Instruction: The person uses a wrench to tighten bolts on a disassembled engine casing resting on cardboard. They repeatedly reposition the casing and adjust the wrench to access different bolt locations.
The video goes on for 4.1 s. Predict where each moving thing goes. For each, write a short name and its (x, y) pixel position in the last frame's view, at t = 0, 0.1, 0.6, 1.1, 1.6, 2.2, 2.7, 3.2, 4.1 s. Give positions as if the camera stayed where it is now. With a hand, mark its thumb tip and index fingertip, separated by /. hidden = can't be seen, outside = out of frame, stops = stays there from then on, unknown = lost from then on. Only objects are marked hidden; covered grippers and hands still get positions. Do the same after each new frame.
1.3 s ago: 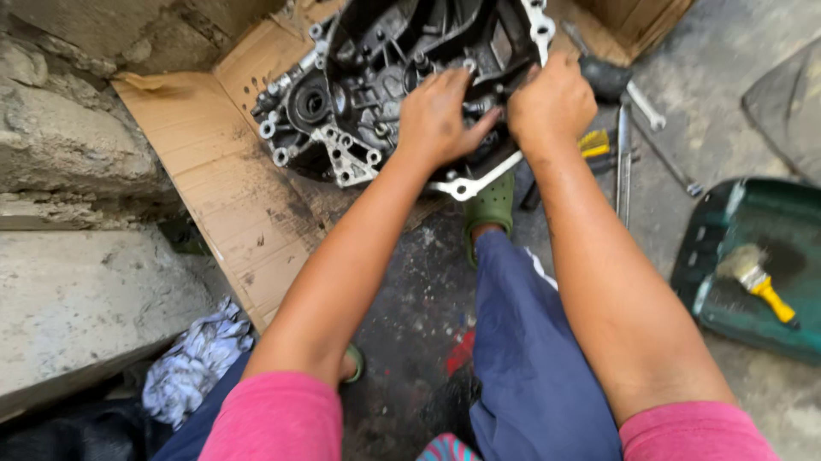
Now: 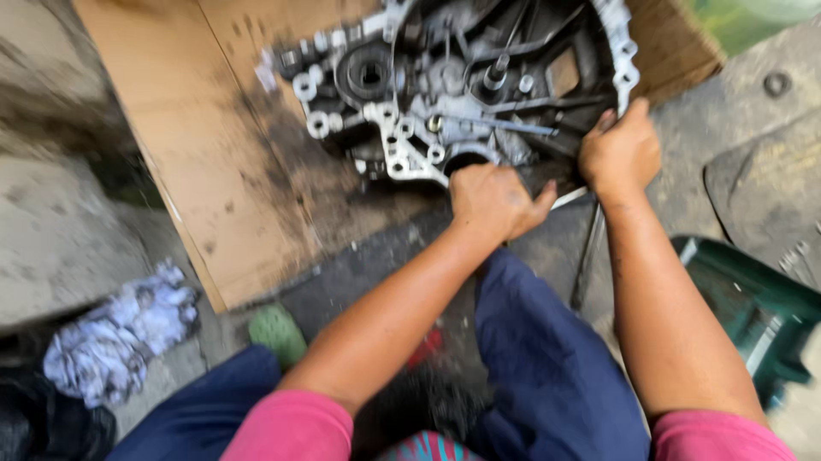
left hand: (552, 185)/(507, 195) (553, 195)/(513, 204) (543, 172)/(506, 162) (506, 204)/(510, 202) (537, 194)/(489, 193) (544, 186)/(496, 182) (545, 179)/(500, 177) (302, 65)/(270, 74) (336, 51)/(323, 51)
right hand: (605, 115)/(624, 115) (610, 127)/(632, 122) (594, 105)/(623, 103) (581, 105)/(616, 101) (584, 101)/(624, 102) (483, 117)/(500, 93) (488, 122)/(503, 105) (485, 107)/(508, 99) (506, 112)/(530, 44)

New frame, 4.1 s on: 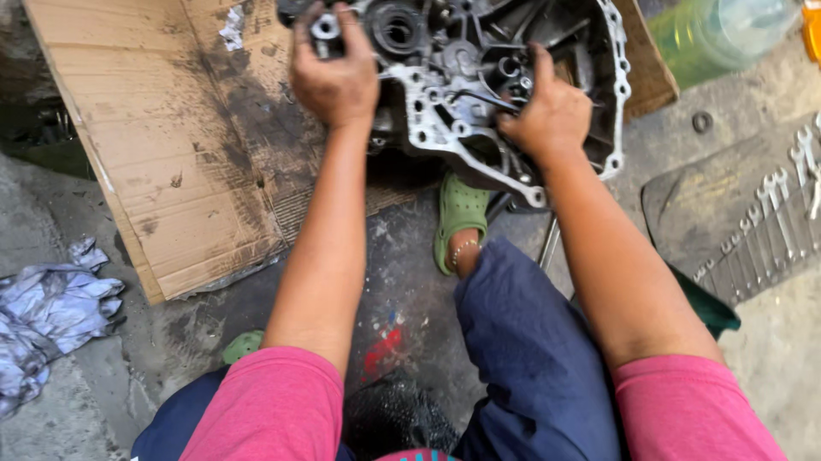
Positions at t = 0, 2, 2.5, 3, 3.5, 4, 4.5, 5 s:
metal engine casing: (475, 74) (471, 162) (444, 137) (417, 111) (481, 88) (477, 89) (485, 64) (475, 51)
L-shaped steel socket wrench: (503, 108) hidden hidden (451, 114) (447, 107) (443, 106) (476, 104) (487, 97)
left hand: (337, 6)/(320, 4) (504, 232)/(456, 193) unknown

